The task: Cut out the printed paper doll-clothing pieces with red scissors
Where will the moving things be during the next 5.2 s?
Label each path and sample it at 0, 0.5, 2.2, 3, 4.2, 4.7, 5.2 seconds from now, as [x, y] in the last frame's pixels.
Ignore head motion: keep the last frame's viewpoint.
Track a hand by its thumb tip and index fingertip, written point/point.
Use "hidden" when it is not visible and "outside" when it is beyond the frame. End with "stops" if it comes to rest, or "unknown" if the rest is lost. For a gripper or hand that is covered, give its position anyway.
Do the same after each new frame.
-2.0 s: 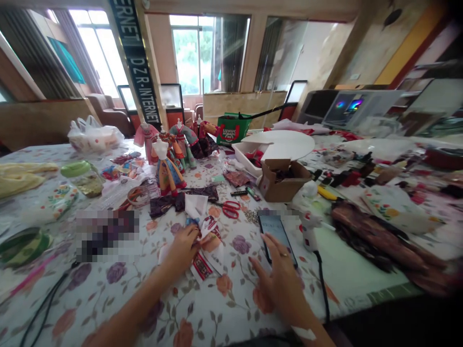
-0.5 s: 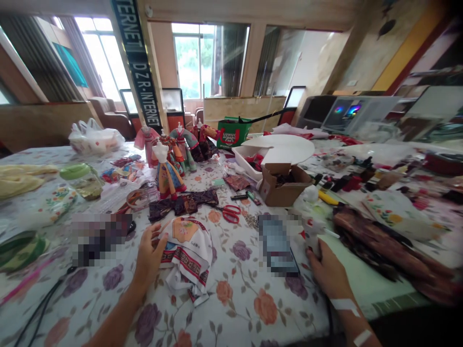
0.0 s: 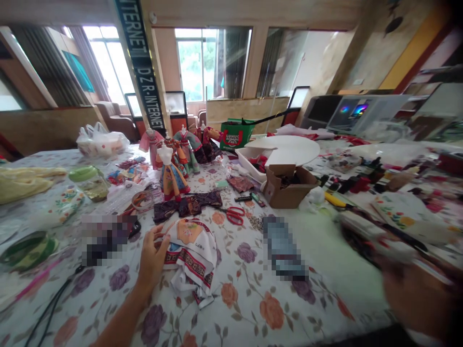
white printed doll-clothing sheet: [192, 256] [193, 254] [200, 252] [198, 247] [205, 229] [208, 228] [202, 232]
white hot glue gun: [337, 241] [358, 246] [338, 228] stops
bare white miniature dress form: hidden hidden hidden hidden [239, 168] [237, 163] [235, 159]
left hand: [167, 235]/[164, 227] [171, 236]/[167, 228] [203, 269]/[196, 230] [190, 251]/[194, 241] [202, 230]/[204, 234] stops

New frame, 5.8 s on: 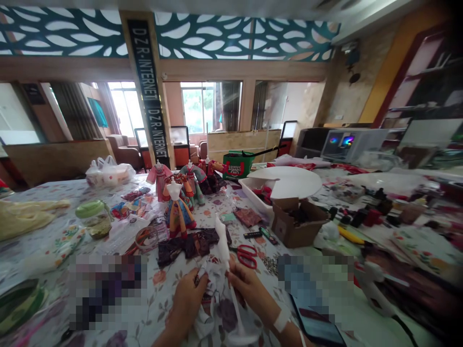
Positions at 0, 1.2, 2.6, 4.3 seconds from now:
white printed doll-clothing sheet: [213, 284] [183, 280] [183, 280] [190, 281]
bare white miniature dress form: [228, 270] [238, 270] [231, 273] [240, 218]
left hand: [204, 273]/[205, 278] [236, 286]/[233, 285] [229, 285]/[221, 283] [194, 277]/[196, 267]
right hand: [224, 269]/[230, 278] [239, 289]/[226, 281] [229, 288]/[222, 284] [224, 221]/[225, 216]

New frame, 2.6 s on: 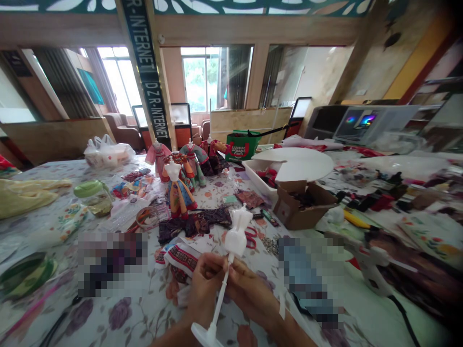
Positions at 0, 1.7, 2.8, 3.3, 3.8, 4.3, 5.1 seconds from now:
white printed doll-clothing sheet: [181, 262] [190, 261] [203, 281] [206, 291] [204, 284] [213, 269] [216, 279]
bare white miniature dress form: [231, 256] [244, 200] [255, 198] stops
left hand: [229, 265]/[221, 263] [194, 255]/[197, 246] [127, 241]/[137, 237] [157, 244]/[153, 250] [161, 248]/[161, 248] [217, 298]/[215, 306] [196, 271]/[201, 283]
right hand: [229, 269]/[221, 265] [226, 203]/[227, 198] [237, 258]/[235, 263] [243, 251]/[236, 243] [237, 252]/[234, 260] [215, 204]/[208, 198] [228, 268]/[233, 276]

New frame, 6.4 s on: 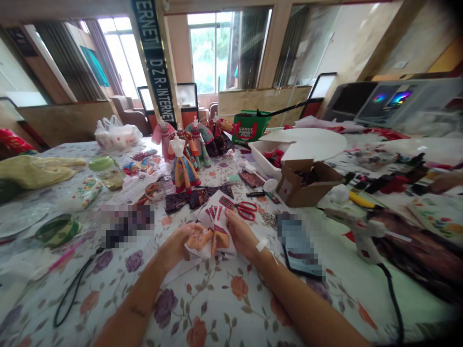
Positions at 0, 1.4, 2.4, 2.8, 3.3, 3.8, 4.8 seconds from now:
white printed doll-clothing sheet: [211, 231] [220, 231] [213, 231] [208, 229] [213, 231] [215, 239] [212, 241]
red-handled scissors: [245, 209] [245, 209] [257, 211] [235, 242] [232, 243] [235, 255] [233, 258]
left hand: [196, 231]/[201, 229] [210, 229]/[210, 224] [196, 227]/[191, 216] [203, 231]/[199, 223] [209, 237]/[209, 231] [210, 240]/[208, 224] [210, 242]/[207, 235]

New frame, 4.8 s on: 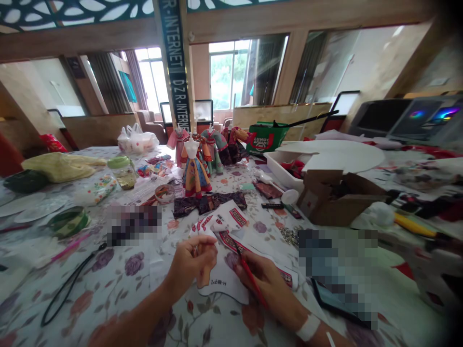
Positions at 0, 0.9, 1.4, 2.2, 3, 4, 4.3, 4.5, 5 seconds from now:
white printed doll-clothing sheet: [221, 251] [223, 257] [221, 256] [223, 258] [224, 257] [223, 257] [223, 256] [221, 258] [224, 266]
red-handled scissors: [247, 271] [250, 278] [248, 275] [246, 282] [246, 281] [246, 281] [245, 281] [250, 273] [238, 269]
left hand: [219, 251]/[216, 243] [217, 252]/[213, 242] [217, 253]/[216, 241] [219, 260]/[222, 242] [222, 263]/[221, 243] [222, 260]/[221, 241] [222, 258]/[221, 242] [215, 247]/[212, 235] [214, 246]/[222, 253]
right hand: [233, 266]/[243, 276] [231, 280]/[243, 288] [232, 284]/[248, 289] [230, 287]/[247, 297] [230, 290]/[246, 299] [231, 284]/[248, 299] [230, 284]/[247, 300] [234, 273]/[249, 289] [241, 258]/[238, 282]

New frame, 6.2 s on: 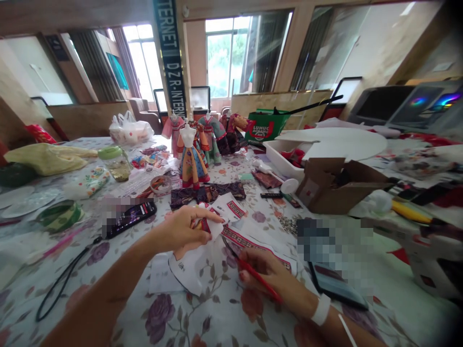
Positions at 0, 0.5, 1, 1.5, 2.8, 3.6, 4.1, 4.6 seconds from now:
red-handled scissors: [248, 268] [247, 276] stops
left hand: [210, 236]/[221, 222] [217, 250]/[230, 227] [222, 260]/[235, 234] [224, 261]/[237, 234] [224, 262]/[236, 232] [223, 254]/[233, 234] [221, 260]/[233, 233] [223, 260]/[234, 234]
right hand: [236, 274]/[247, 273] [241, 282]/[249, 294] [241, 285]/[248, 294] [242, 281]/[250, 291] [240, 280]/[249, 290] stops

